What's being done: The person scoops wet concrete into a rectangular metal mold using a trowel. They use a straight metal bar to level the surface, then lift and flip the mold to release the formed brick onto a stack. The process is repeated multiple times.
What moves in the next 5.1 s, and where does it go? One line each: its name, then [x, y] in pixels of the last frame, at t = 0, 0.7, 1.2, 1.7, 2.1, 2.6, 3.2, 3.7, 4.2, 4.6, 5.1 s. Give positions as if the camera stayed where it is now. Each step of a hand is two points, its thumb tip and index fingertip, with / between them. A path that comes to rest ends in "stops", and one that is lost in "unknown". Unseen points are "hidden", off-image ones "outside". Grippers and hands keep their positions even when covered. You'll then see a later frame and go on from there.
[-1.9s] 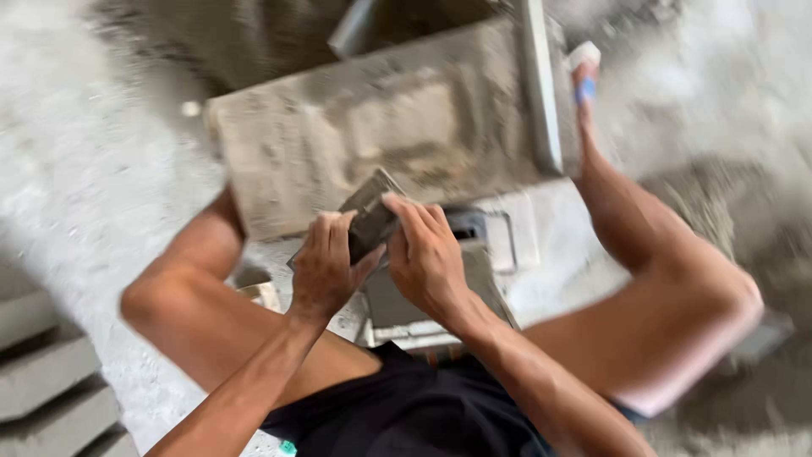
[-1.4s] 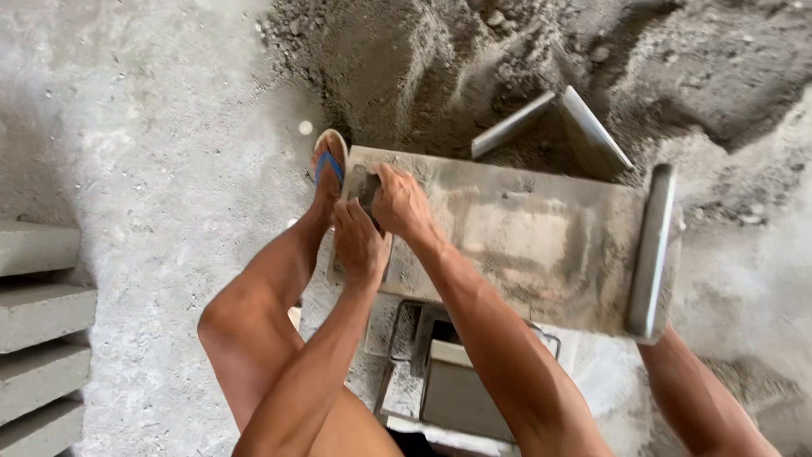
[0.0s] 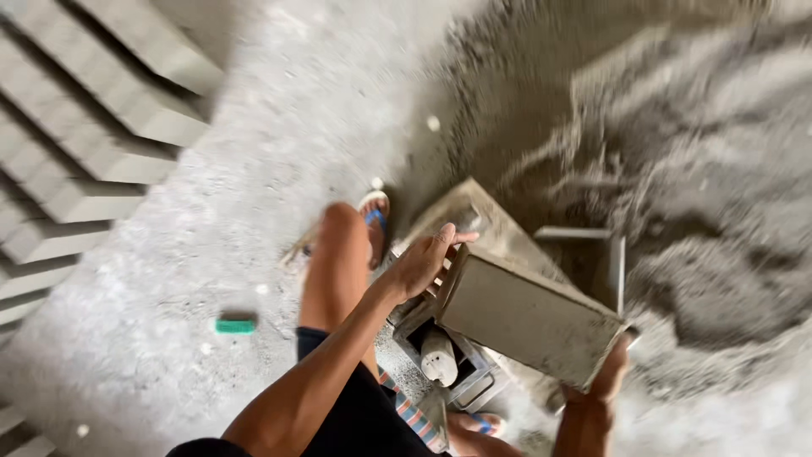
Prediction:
fresh concrete brick: [530, 317] outside hidden outside [169, 66] [203, 76] [213, 81] [112, 87] [112, 87] [112, 87] hidden
black rectangular base plate: [452, 284] outside hidden [7, 2] [234, 113] [250, 109] [264, 114] [232, 119] outside outside outside
right hand: [630, 338]/[624, 300] outside unknown

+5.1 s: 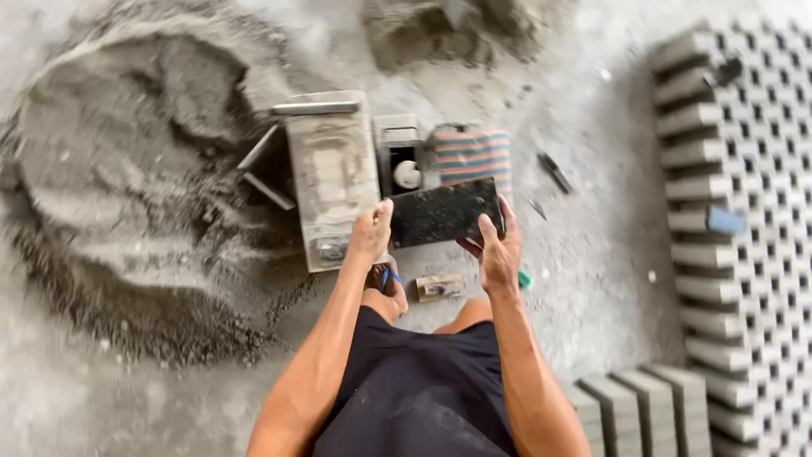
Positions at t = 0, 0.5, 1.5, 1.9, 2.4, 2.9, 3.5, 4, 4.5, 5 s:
black rectangular base plate: [444, 213] [316, 151] [339, 176] [331, 182] [340, 181] [335, 180] [335, 180] [335, 180] [335, 180] hidden
rectangular metal mold with handles: [401, 160] [401, 160] [401, 160] [401, 160] [401, 160] [401, 160] [418, 186] [416, 177] [336, 184] [355, 193]
flat metal scraper plate: [259, 149] [259, 149] [259, 149] [259, 149] [259, 149] [259, 149] [259, 149] [259, 149] [259, 149] [267, 163]
left hand: [395, 214]/[397, 223] [278, 172]/[286, 181] [337, 191]/[333, 208] [342, 194]/[332, 211] [348, 203]/[339, 213] [384, 203]/[388, 202] [401, 221]/[409, 229] [392, 231]/[403, 227] [328, 234]/[338, 230] [281, 200]/[275, 211]
right hand: [490, 225]/[508, 205] [346, 118]/[344, 104] [340, 151]/[336, 147] [333, 161]/[321, 152] [345, 159]/[336, 151] [390, 154]/[391, 150] [410, 144]/[407, 141] [382, 122]/[388, 128] [316, 127]/[321, 134] [277, 158]/[274, 153]

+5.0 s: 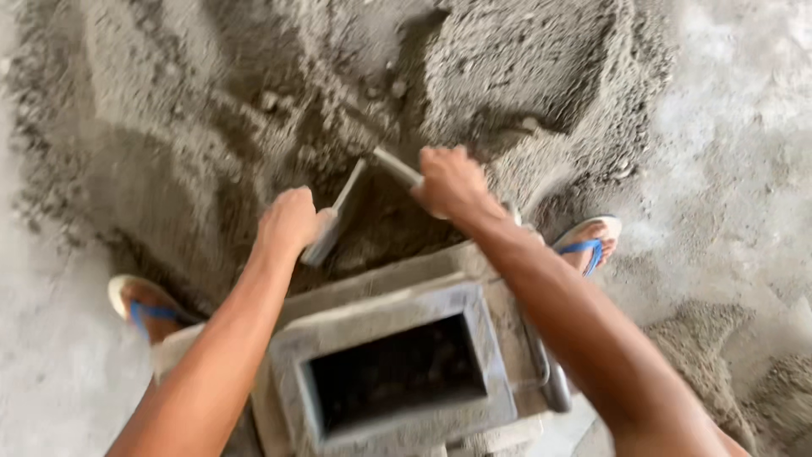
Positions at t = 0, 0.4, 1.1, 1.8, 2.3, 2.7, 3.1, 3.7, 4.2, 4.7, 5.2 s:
flat metal scraper plate: [335, 212] [450, 60] [542, 37] [564, 106] [532, 105] [509, 56] [585, 151] [398, 68] [295, 133] [292, 204] [285, 185]
flat metal scraper plate: [406, 173] [638, 94] [583, 66] [640, 197] [580, 134] [553, 114] [589, 240] [452, 103] [374, 99] [418, 160] [409, 153]
left hand: [330, 217]/[306, 204] [447, 74]/[439, 69] [544, 39]/[539, 43] [553, 114]/[555, 105] [528, 109]/[520, 108] [505, 89]/[495, 81] [583, 154]/[577, 151] [385, 94]/[380, 83] [292, 166]/[291, 161] [294, 223]/[296, 224] [286, 214]/[280, 203]
right hand: [421, 192]/[432, 183] [651, 108]/[652, 104] [574, 96]/[571, 91] [656, 184]/[670, 186] [569, 148]/[566, 156] [604, 147]/[619, 140] [737, 164]/[717, 174] [463, 127]/[462, 125] [382, 122]/[392, 132] [414, 178]/[421, 195] [416, 173]/[409, 192]

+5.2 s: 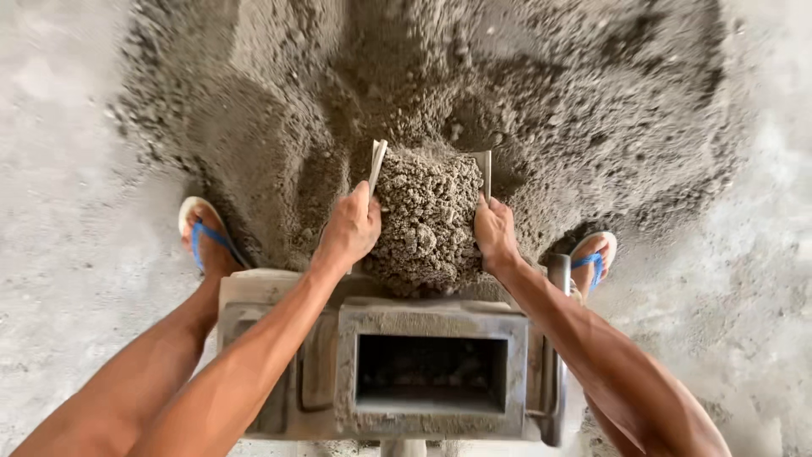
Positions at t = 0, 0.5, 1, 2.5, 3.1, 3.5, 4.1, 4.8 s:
flat metal scraper plate: [373, 180] [376, 233] [407, 288] [307, 225] [363, 343] [388, 312] [377, 287] [396, 352]
flat metal scraper plate: [483, 184] [561, 243] [537, 325] [405, 272] [452, 364] [499, 440] [500, 335] outside
left hand: [374, 209]/[367, 195] [370, 285]/[374, 278] [385, 307]/[383, 297] [305, 238]/[298, 231] [363, 410]/[347, 362] [365, 382]/[366, 353] [358, 357]/[356, 324] [372, 407]/[388, 357]
right hand: [487, 205]/[475, 219] [547, 280]/[523, 287] [561, 351]/[542, 362] [410, 268]/[409, 254] [513, 404]/[478, 373] outside [536, 386]/[526, 368] outside

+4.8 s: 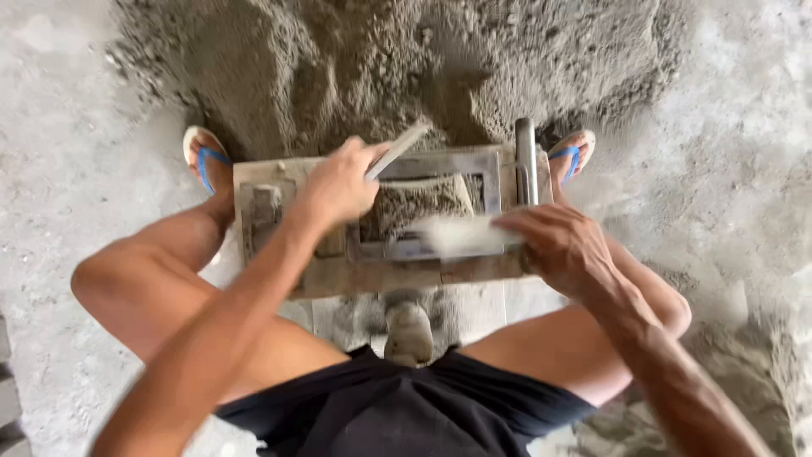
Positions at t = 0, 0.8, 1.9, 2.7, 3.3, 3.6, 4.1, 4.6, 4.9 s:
flat metal scraper plate: [391, 155] [303, 155] [382, 97] stops
flat metal scraper plate: [459, 235] [549, 159] [453, 91] stops
round steel bar: [527, 190] [527, 190] [527, 190] [527, 190] [527, 190] [527, 190] [527, 190] [539, 182] [589, 176]
wooden tamper block with handle: hidden hidden hidden [126, 414] [200, 377] [34, 356] [416, 187] [443, 183] [439, 191]
left hand: [375, 194]/[385, 162] [300, 175]/[290, 164] [276, 149]/[282, 155] [104, 230]/[108, 217] [231, 355]/[209, 355] [98, 343]/[71, 332] [453, 213]/[424, 170] [479, 217]/[460, 179] [468, 219]/[453, 183]
right hand: [518, 241]/[497, 231] [532, 181]/[539, 203] [519, 177]/[512, 204] [196, 219]/[205, 218] [150, 357]/[137, 350] [151, 275]/[133, 234] [533, 179]/[542, 174] [530, 173]/[546, 175] [588, 137]/[578, 149]

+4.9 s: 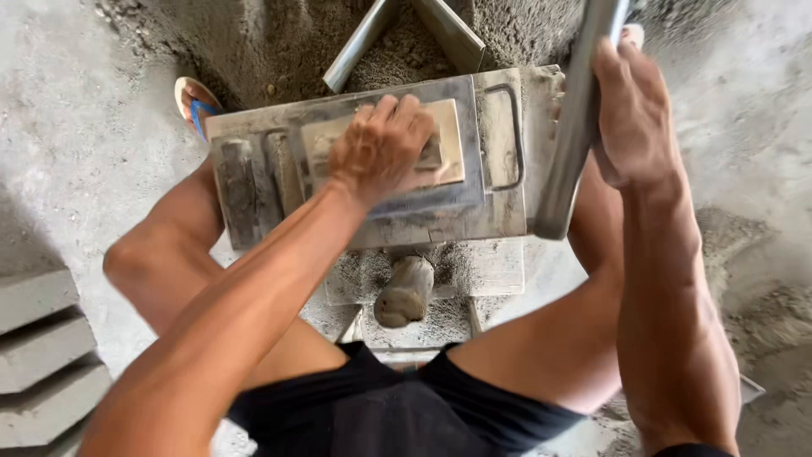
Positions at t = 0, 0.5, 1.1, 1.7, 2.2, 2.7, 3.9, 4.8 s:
round steel bar: [579, 117] [399, 213] [373, 135] [394, 204] [390, 192] [398, 220] [410, 209] [502, 186]
wooden tamper block with handle: [384, 150] [324, 188] [336, 173] [339, 165] [340, 170] [349, 174] [350, 169] [381, 137]
left hand: [441, 179]/[414, 137] [335, 214]/[309, 122] [341, 213]/[321, 131] [339, 215]/[322, 133] [339, 217]/[321, 133] [339, 214]/[320, 129] [345, 209]/[324, 126] [411, 187]/[396, 119]
right hand: [574, 59]/[570, 77] [369, 168]/[383, 196] [353, 166]/[378, 165] [374, 179]/[385, 210] [365, 185]/[386, 210] [368, 193]/[384, 221] [374, 182]/[398, 209] [482, 174]/[477, 202]

